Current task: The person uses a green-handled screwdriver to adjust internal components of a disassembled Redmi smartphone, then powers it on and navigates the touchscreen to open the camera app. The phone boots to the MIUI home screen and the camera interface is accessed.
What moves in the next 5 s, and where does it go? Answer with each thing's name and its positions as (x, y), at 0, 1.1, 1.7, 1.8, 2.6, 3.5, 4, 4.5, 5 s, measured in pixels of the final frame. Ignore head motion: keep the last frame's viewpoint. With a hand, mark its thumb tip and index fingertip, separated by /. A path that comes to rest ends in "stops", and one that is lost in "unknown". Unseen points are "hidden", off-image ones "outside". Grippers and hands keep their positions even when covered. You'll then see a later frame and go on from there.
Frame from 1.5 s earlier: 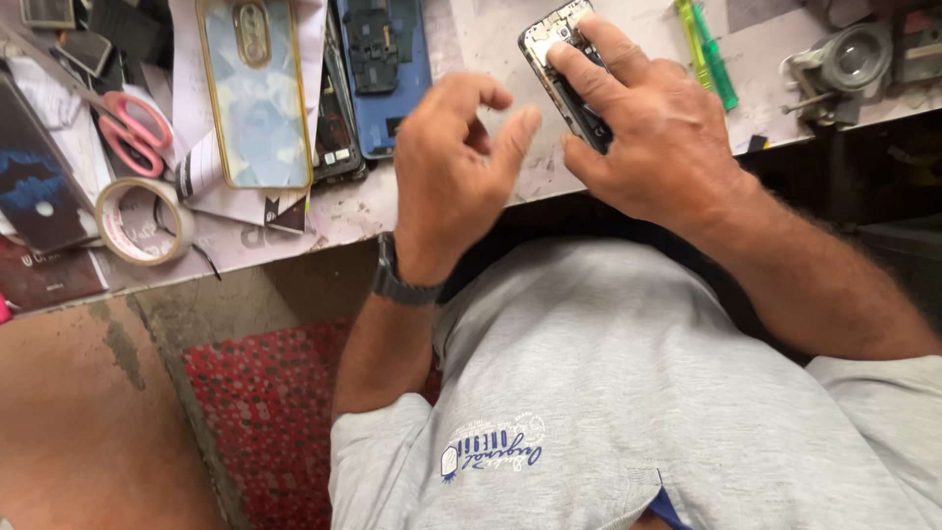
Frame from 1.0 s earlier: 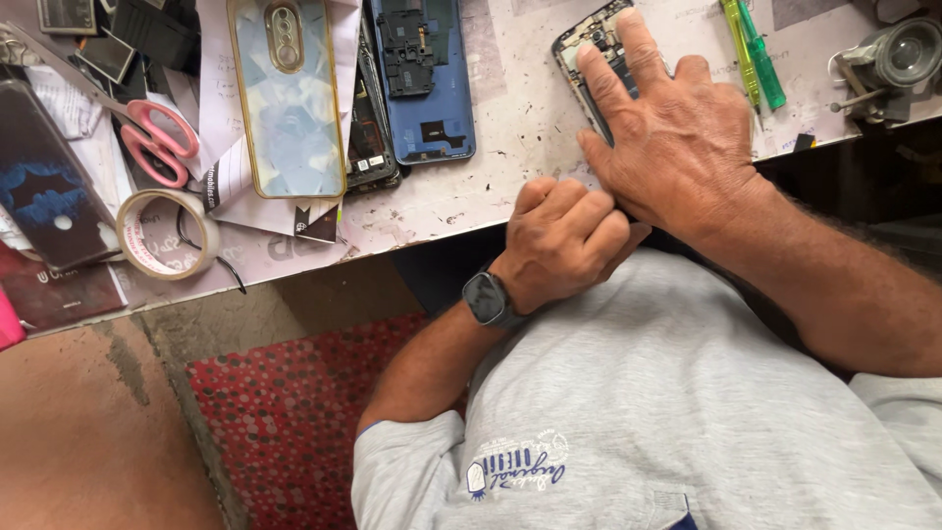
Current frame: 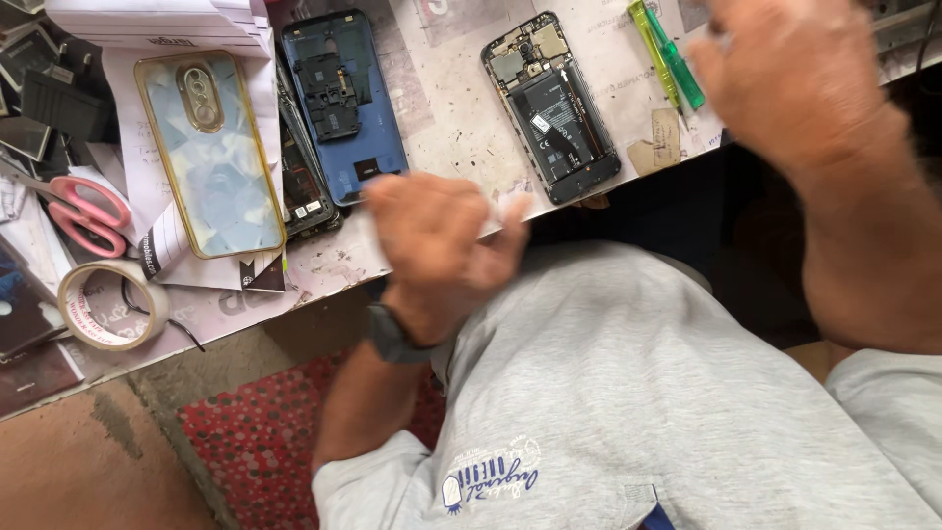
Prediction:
lime-green screwdriver: (655, 56) outside outside outside outside outside outside outside (697, 59)
left hand: (531, 206)/(484, 221) outside outside outside outside outside outside outside (550, 97)/(531, 108)
right hand: (703, 51)/(714, 11) outside outside outside outside outside outside outside (739, 69)/(739, 5)

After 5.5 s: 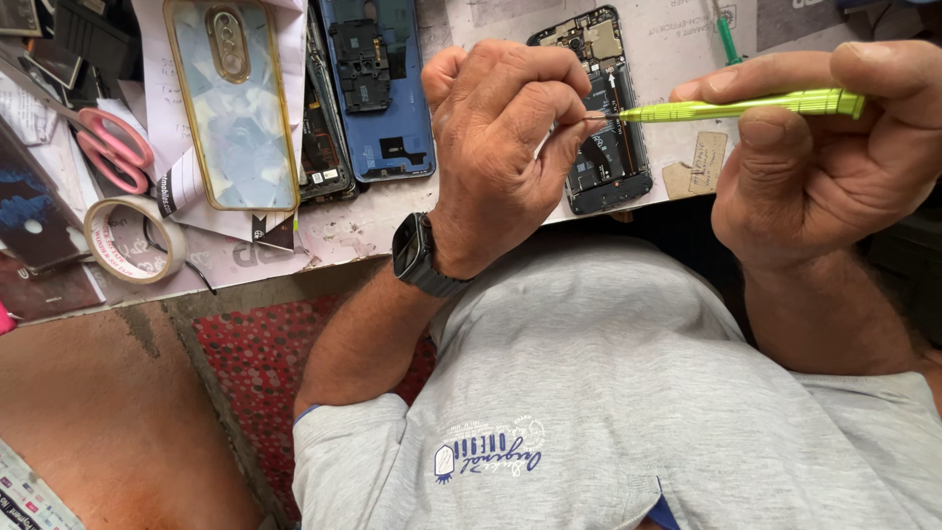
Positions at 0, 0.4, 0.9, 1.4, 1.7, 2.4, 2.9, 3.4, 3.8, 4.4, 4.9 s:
lime-green screwdriver: (736, 107) (735, 103) (719, 81) (759, 23) (749, 26) (741, 46) (682, 29) (666, 40) (663, 41) (614, 26) (617, 31)
left hand: (601, 109)/(579, 119) (604, 109)/(581, 119) (593, 103)/(569, 72) (528, 101)/(528, 55) (559, 149)/(527, 60) (571, 167)/(538, 68) (580, 174)/(560, 78) stops
right hand: (760, 128)/(839, 52) (757, 125)/(835, 49) (740, 100)/(818, 26) (785, 32)/outside (810, 23)/(763, 23) (810, 39)/(766, 33) (693, 40)/outside (670, 58)/outside (668, 52)/outside (627, 57)/outside (638, 46)/outside

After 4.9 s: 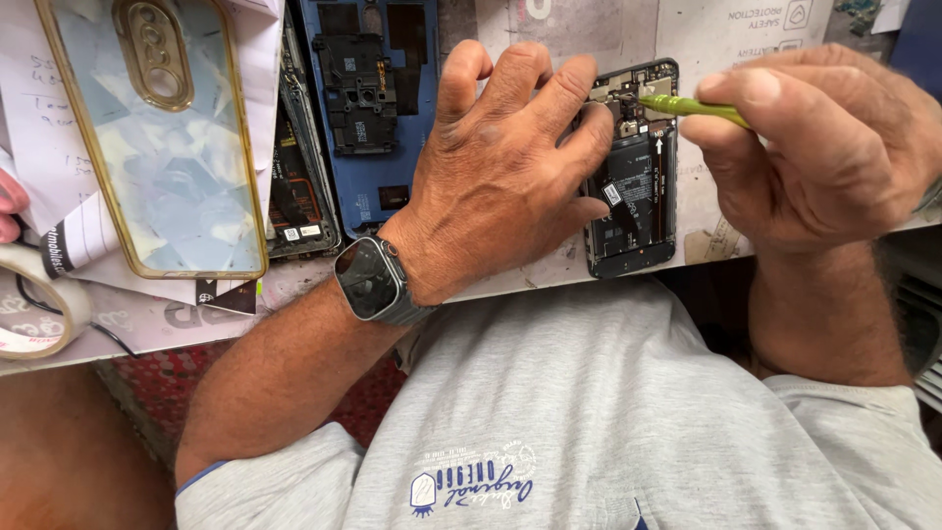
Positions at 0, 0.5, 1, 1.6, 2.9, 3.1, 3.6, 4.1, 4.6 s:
lime-green screwdriver: (692, 107) (684, 100) (690, 108) (687, 110) (693, 112) (701, 116) (693, 112) (721, 111) (738, 114)
right hand: (706, 124)/(747, 80) (705, 113)/(734, 70) (695, 114)/(716, 80) (665, 133)/(702, 88) (663, 125)/(685, 77) (672, 121)/(703, 69) (681, 100)/(704, 64) (660, 118)/(696, 72) (662, 104)/(689, 61)

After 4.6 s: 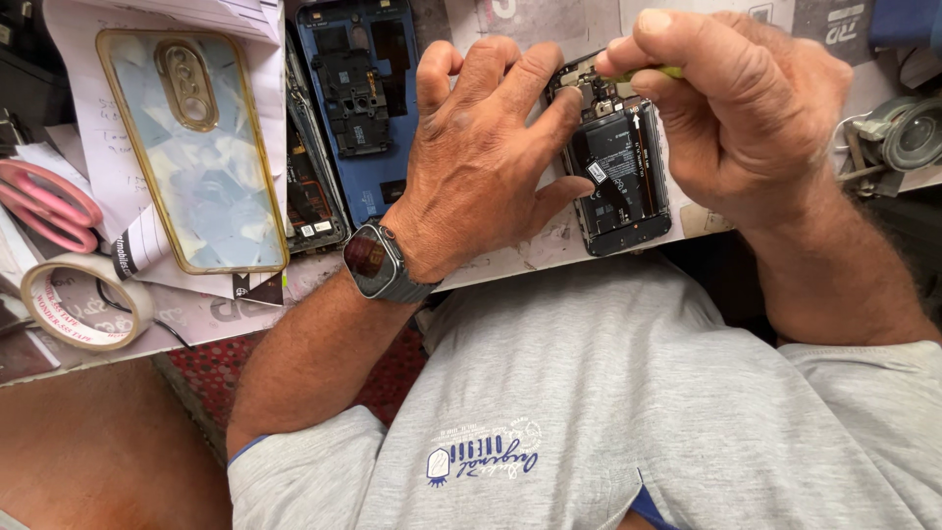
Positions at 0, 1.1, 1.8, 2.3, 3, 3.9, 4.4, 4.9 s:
Redmi smartphone with open back: (611, 152) (609, 149) (609, 149) (609, 149) (605, 139) (662, 173) (702, 145) (693, 122)
lime-green screwdriver: (655, 72) (818, 128) (791, 165) (719, 71) (742, 70) stops
left hand: (579, 196)/(578, 93) (534, 113)/(541, 58) (493, 57)/(498, 23) (486, 54)/(486, 18) (485, 103)/(478, 78) (523, 92)/(573, 23) (609, 125)/(611, 77) (599, 77)/(600, 43)
right hand: (623, 79)/(635, 36) (792, 137)/(886, 62) (786, 146)/(838, 110) (683, 96)/(723, 40) (591, 179)/(652, 61) (662, 195)/(639, 76) (784, 119)/(643, 132) (760, 90)/(635, 93)

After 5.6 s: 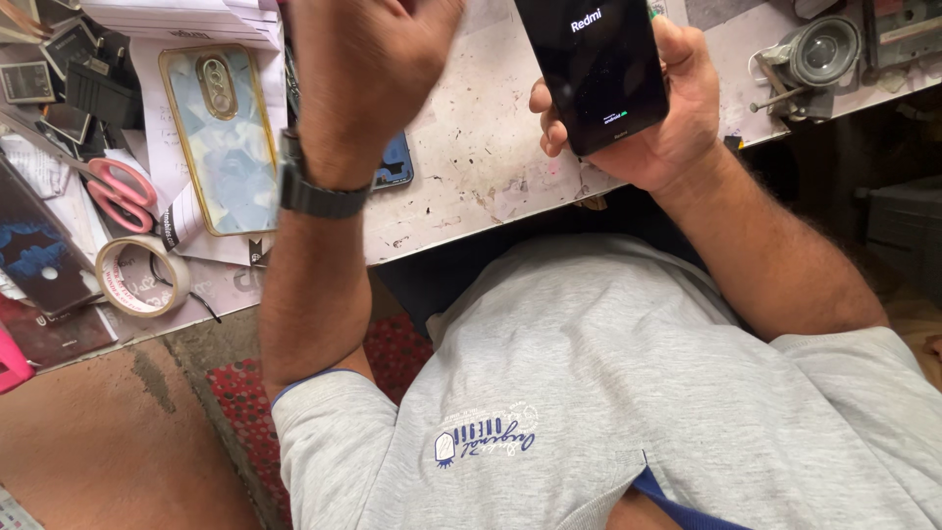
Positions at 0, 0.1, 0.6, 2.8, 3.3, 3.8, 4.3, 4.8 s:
Redmi smartphone with open back: (590, 44) (589, 43) (567, 52) (598, 48) (605, 46) (593, 52) (567, 50) (553, 59)
right hand: (662, 19)/(582, 52) (656, 17)/(581, 50) (641, 42)/(548, 71) (677, 28)/(593, 59) (678, 23)/(599, 58) (666, 36)/(578, 64) (638, 60)/(538, 62) (620, 92)/(519, 98)

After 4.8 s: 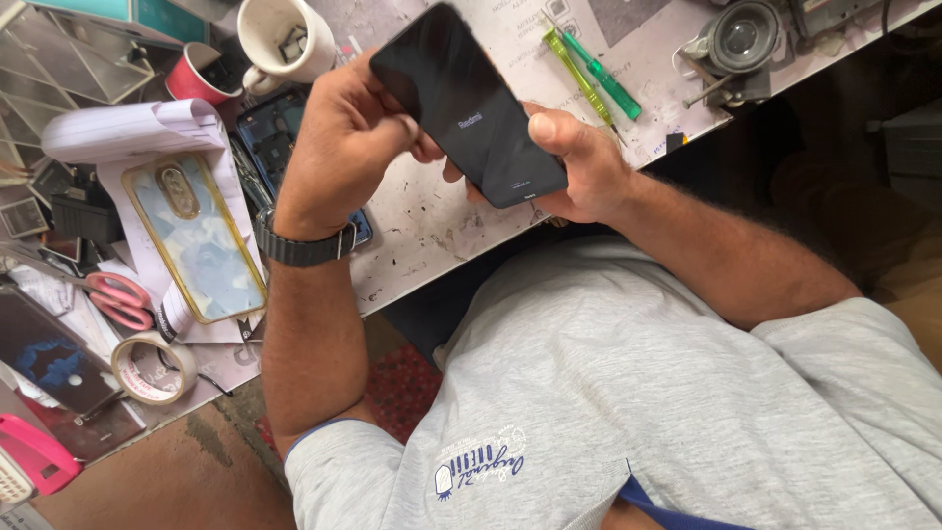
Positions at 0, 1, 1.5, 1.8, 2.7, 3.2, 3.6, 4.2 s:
Redmi smartphone with open back: (468, 107) (466, 92) (475, 86) (478, 74) (519, 35) (499, 65) (463, 74) (482, 74)
left hand: (410, 123)/(435, 85) (434, 114)/(444, 65) (442, 104)/(443, 56) (439, 94)/(440, 52) (475, 74)/(483, 13) (456, 95)/(467, 44) (428, 108)/(431, 57) (435, 114)/(447, 57)
right hand: (542, 123)/(458, 139) (586, 49)/(477, 98) outside/(537, 36) (575, 16)/(474, 55) (572, 23)/(509, 73) (559, 43)/(487, 80) (527, 66)/(453, 100) (545, 56)/(469, 92)

